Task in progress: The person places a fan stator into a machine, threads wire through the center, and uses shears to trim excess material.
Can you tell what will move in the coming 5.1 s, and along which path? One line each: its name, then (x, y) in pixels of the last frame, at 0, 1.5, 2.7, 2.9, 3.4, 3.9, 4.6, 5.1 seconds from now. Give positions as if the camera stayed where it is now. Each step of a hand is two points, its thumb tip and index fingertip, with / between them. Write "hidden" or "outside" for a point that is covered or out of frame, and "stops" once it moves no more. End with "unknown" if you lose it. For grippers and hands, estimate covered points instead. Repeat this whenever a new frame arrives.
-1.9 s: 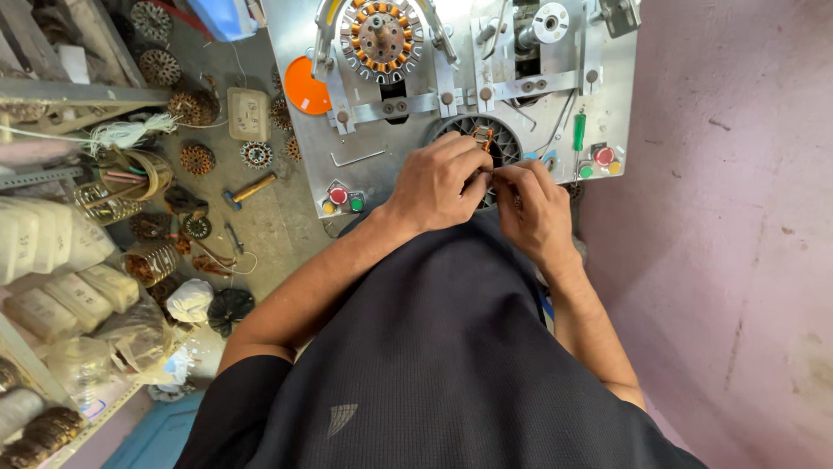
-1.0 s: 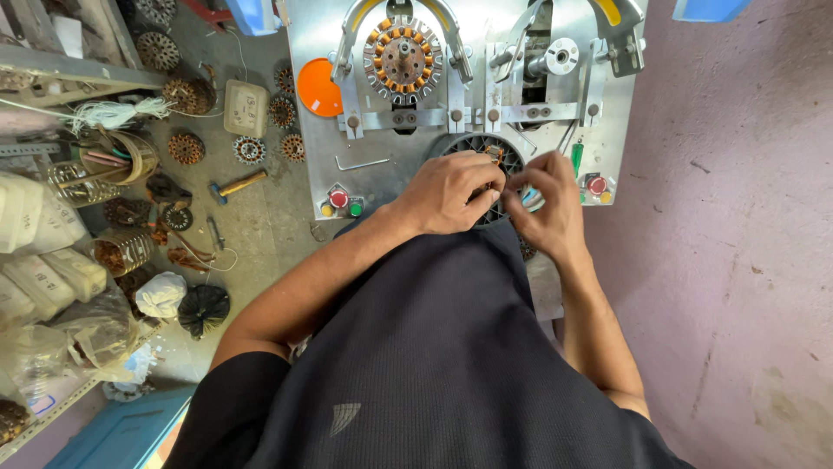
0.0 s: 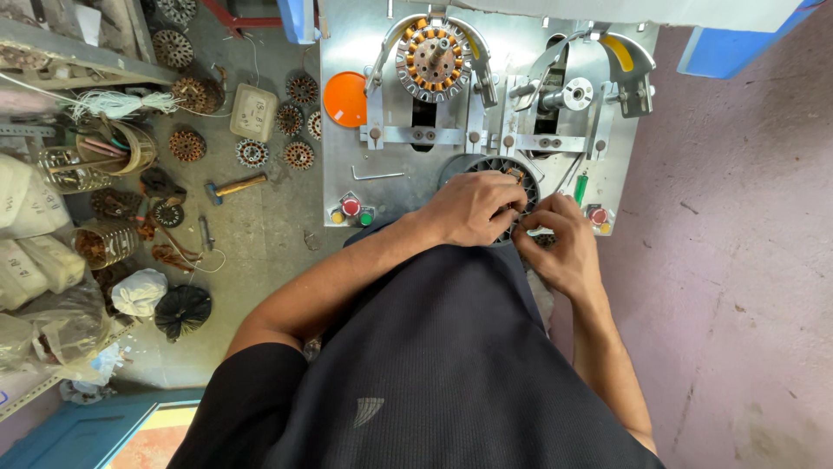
copper-wound fan stator with steel shaft: (512, 176) (517, 182) (511, 218) (509, 213) (503, 211) (503, 211) (500, 216) (498, 220)
blue-handled shears: (562, 185) (562, 185) (562, 185) (562, 185) (562, 185) (555, 203) (589, 248) (540, 313)
left hand: (509, 212)/(512, 207) (515, 216)/(518, 210) (520, 219)/(522, 210) (517, 187)/(512, 185) (484, 196)/(489, 185) (462, 200)/(459, 195) (517, 224)/(520, 206) (521, 210)/(521, 199)
right hand: (519, 227)/(524, 221) (518, 233)/(521, 229) (538, 207)/(548, 202) (526, 217)/(541, 207) (549, 217)/(557, 220) (532, 214)/(551, 223) (556, 262)/(567, 259) (527, 345)/(517, 325)

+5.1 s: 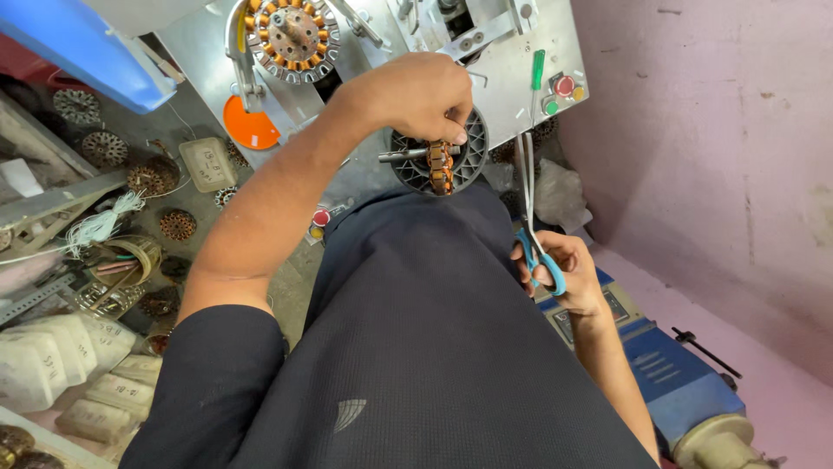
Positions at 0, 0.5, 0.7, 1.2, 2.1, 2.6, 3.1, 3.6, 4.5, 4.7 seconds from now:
copper-wound fan stator with steel shaft: (440, 162) (441, 158) (440, 162) (438, 162) (440, 160) (442, 160) (436, 159) (448, 127) stops
blue-handled shears: (532, 228) (500, 226) (497, 226) (495, 224) (496, 213) (496, 213) (518, 127) (511, 114) stops
left hand: (456, 138)/(452, 125) (473, 129)/(456, 131) (474, 130)/(456, 131) (473, 130)/(456, 131) (478, 113)/(452, 117) (480, 113)/(457, 118) (474, 108)/(459, 120) (473, 189)/(463, 195) (376, 269)/(375, 256) (367, 293)/(364, 279)
right hand: (533, 267)/(518, 249) (511, 264)/(505, 256) (509, 261)/(502, 255) (509, 259)/(502, 250) (511, 248)/(502, 244) (508, 248)/(501, 243) (507, 148)/(528, 148) (514, 128)/(519, 113) (397, 268)/(391, 263) (380, 305)/(376, 298)

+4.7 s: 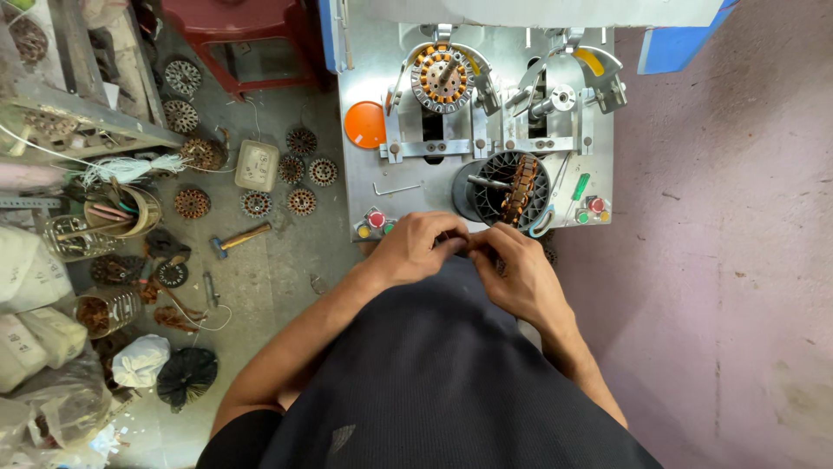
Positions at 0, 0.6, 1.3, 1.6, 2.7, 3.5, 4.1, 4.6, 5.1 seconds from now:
left hand: (464, 243)/(465, 232) (504, 270)/(502, 262) (609, 296)/(604, 291) (612, 295)/(609, 291) (496, 204)/(495, 201) (462, 180)/(457, 174) (461, 217)/(453, 205) (526, 167)/(541, 136) (518, 173)/(521, 160)
right hand: (477, 251)/(476, 245) (521, 273)/(523, 268) (624, 303)/(631, 298) (624, 302)/(632, 297) (511, 214)/(518, 210) unknown

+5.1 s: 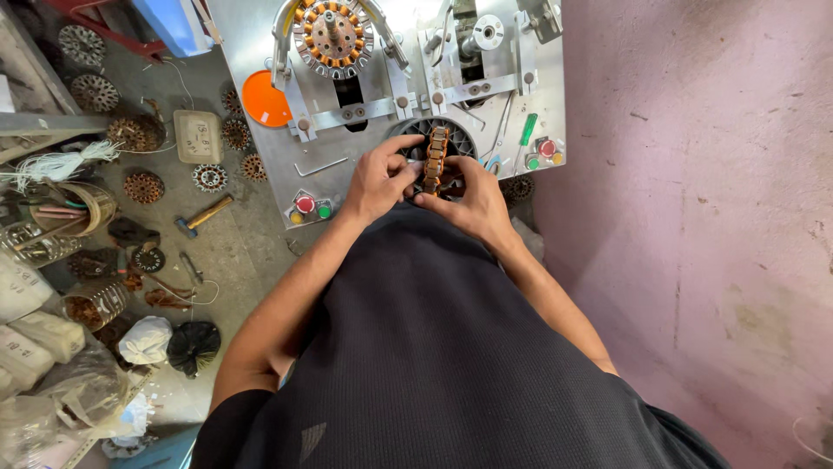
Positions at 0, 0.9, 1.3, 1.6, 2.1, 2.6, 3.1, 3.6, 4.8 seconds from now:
copper-wound fan stator with steel shaft: (435, 163) (453, 157) (438, 178) (434, 160) (421, 148) stops
round orange lid: (267, 99) (267, 99) (267, 99) (267, 99) (267, 99) (267, 99) (265, 100) (282, 142) (273, 135)
left hand: (417, 166)/(422, 147) (427, 195)/(427, 188) (403, 186)/(400, 178) (398, 162)/(401, 151) (402, 173)/(400, 167) (291, 151)/(284, 138) (264, 145)/(255, 130) (269, 168)/(261, 159) (349, 48)/outside
right hand: (421, 202)/(446, 163) (446, 217)/(462, 152) (445, 237)/(444, 163) (427, 210)/(438, 151) (473, 162)/(480, 126) (510, 130)/(528, 116) (498, 129)/(510, 113) (499, 141)/(511, 131) (504, 156)/(510, 150)

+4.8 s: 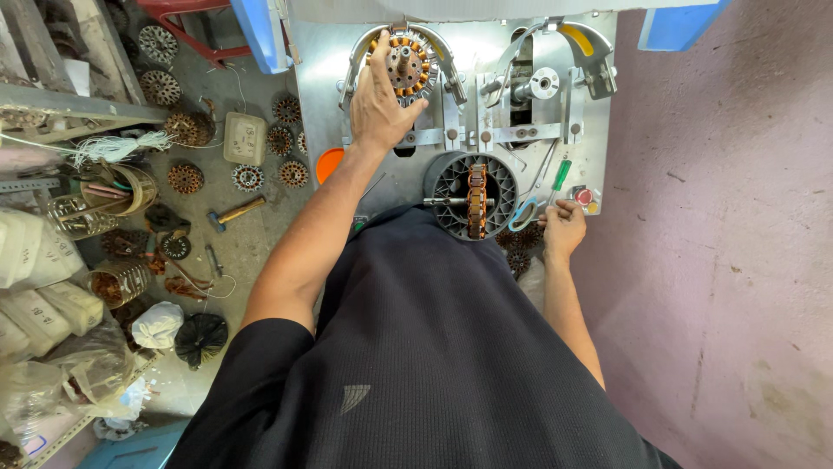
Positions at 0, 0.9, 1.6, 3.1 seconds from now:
left hand: (424, 101)/(382, 36) (425, 102)/(383, 52) (439, 178)/(420, 170) (168, 258)/(168, 258)
right hand: (551, 207)/(557, 202) (522, 335)/(528, 333) (534, 331)/(534, 329) (272, 226)/(279, 215)

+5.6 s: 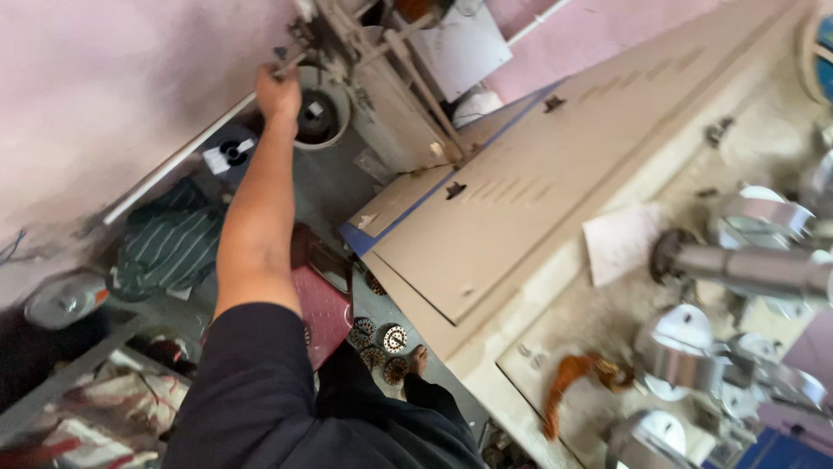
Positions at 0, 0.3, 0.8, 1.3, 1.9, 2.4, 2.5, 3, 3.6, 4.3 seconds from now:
left hand: (292, 62)/(277, 63) (326, 210)/(312, 211) (463, 419)/(464, 403) outside/(605, 461) (706, 433)/(701, 419) (688, 371)/(671, 338) (687, 361)/(671, 325) (702, 334)/(685, 313) (704, 340)/(682, 320) (657, 290)/(648, 283)
right hand: (637, 428)/(654, 436) outside outside outside outside/(758, 462) (724, 324)/(722, 320) (715, 303)/(713, 299) (718, 246)/(714, 240) (695, 226)/(692, 217) (683, 222)/(682, 218)

